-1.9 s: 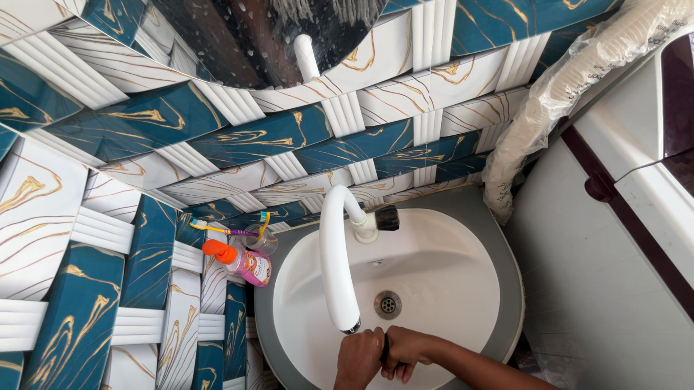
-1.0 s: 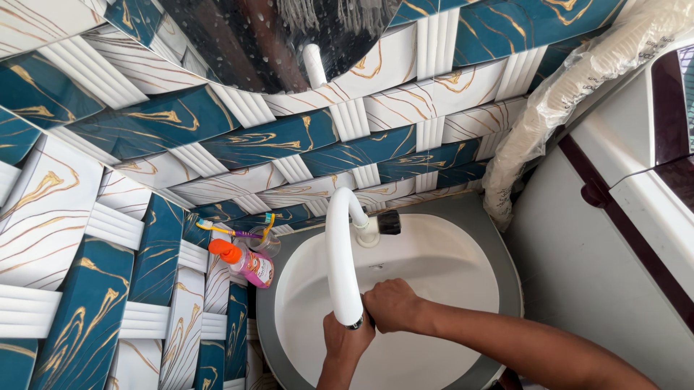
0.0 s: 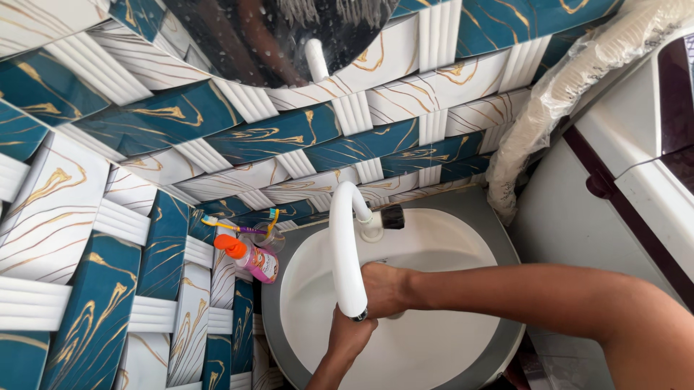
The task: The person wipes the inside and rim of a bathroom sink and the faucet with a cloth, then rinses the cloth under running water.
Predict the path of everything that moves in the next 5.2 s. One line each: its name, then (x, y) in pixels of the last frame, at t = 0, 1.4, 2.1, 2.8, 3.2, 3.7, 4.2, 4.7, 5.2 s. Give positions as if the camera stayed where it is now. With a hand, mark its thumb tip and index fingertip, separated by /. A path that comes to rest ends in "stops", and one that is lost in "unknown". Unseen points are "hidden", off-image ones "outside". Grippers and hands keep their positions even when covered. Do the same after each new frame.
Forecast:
dark green cloth: hidden hidden (442, 298) (449, 302) (440, 284) (418, 316) (432, 293) (422, 306) (401, 300)
left hand: (373, 323)/(368, 306) (384, 343)/(373, 334) (379, 342)/(368, 333) (382, 341)/(375, 331) (373, 331)/(360, 322) (402, 315)/(398, 302) (353, 320)/(360, 310) (403, 306)/(383, 287) (398, 322)/(389, 295)
right hand: (375, 301)/(372, 300) (375, 313)/(382, 312) (452, 307)/(436, 292) (467, 305)/(442, 284) (460, 291)/(442, 273) (426, 335)/(409, 289) (490, 261)/(469, 262) (444, 295)/(441, 275) (434, 316)/(427, 250)

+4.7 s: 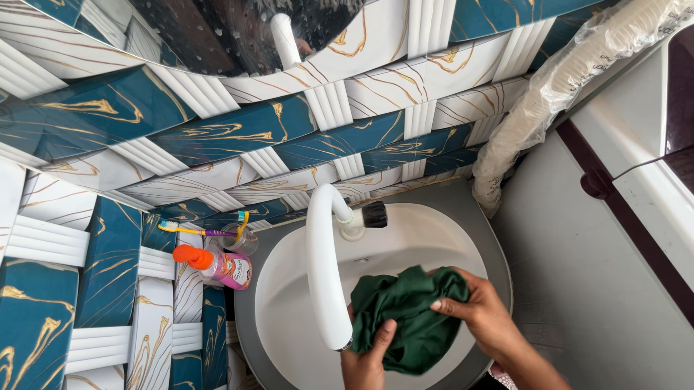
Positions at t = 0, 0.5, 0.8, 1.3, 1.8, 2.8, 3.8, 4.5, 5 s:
dark green cloth: (410, 316) (387, 312) (410, 312) (388, 332) (410, 329) (444, 201) (460, 220) (387, 232) (415, 233)
left hand: (390, 319)/(367, 296) (385, 333)/(374, 302) (387, 318)/(384, 308) (376, 310)/(382, 295) (416, 330)/(392, 295) (307, 343)/(301, 333) (312, 343)/(308, 338) stops
right hand: (433, 304)/(428, 281) (426, 333)/(415, 258) (445, 312)/(416, 270) (426, 370)/(413, 349) (415, 312)/(391, 294) (459, 210)/(453, 194) (467, 226)/(467, 211) (398, 236)/(389, 221) (428, 237)/(421, 221)

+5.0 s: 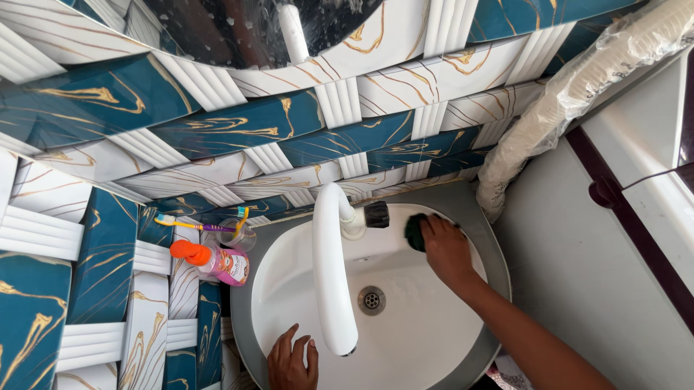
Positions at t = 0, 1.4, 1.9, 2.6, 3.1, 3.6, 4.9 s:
dark green cloth: (419, 232) outside (347, 389) outside (287, 383) (257, 272) (289, 223)
left hand: (310, 344)/(308, 338) (269, 355)/(275, 339) (263, 355)/(271, 340) (224, 367)/(239, 348) outside/(234, 377) (259, 338)/(239, 343) (264, 340)/(239, 341)
right hand: (432, 237)/(425, 220) outside/(387, 380) outside/(329, 389) outside outside (269, 280)/(256, 262) (288, 235)/(277, 219)

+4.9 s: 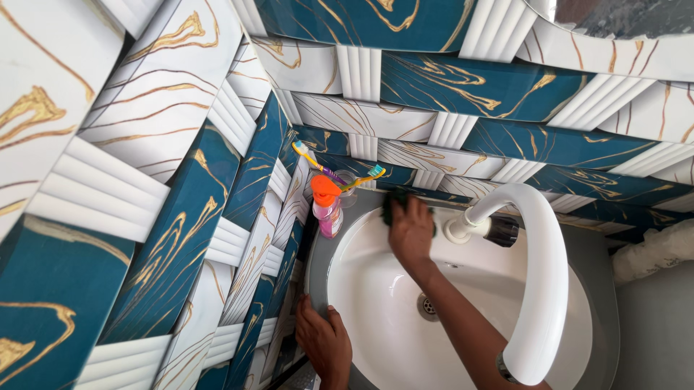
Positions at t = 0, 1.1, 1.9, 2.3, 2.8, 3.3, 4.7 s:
dark green cloth: (403, 209) (331, 285) (439, 386) outside outside (574, 351) (568, 261)
left hand: (330, 308)/(306, 295) (315, 319)/(296, 304) (326, 319)/(310, 305) (335, 317)/(318, 302) (371, 329)/(358, 312) (374, 328)/(367, 325) (347, 329)/(341, 320)
right hand: (397, 220)/(393, 200) (346, 301)/(325, 269) (436, 372)/(420, 357) outside outside (567, 374)/(569, 353) (544, 279)/(561, 250)

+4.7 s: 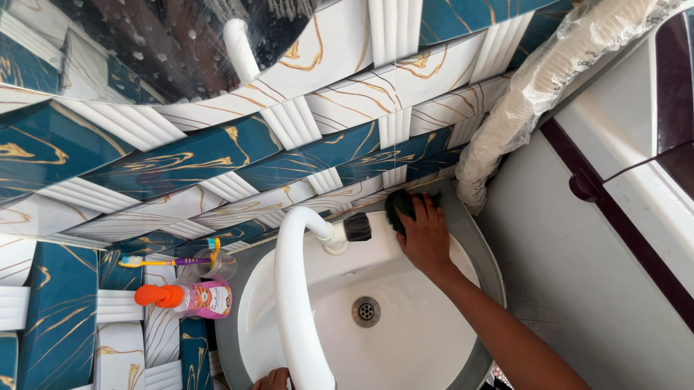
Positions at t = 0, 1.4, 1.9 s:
dark green cloth: (407, 209) (343, 224) (344, 227)
right hand: (400, 233)/(396, 204) (345, 249)/(343, 224) (353, 250)/(342, 234)

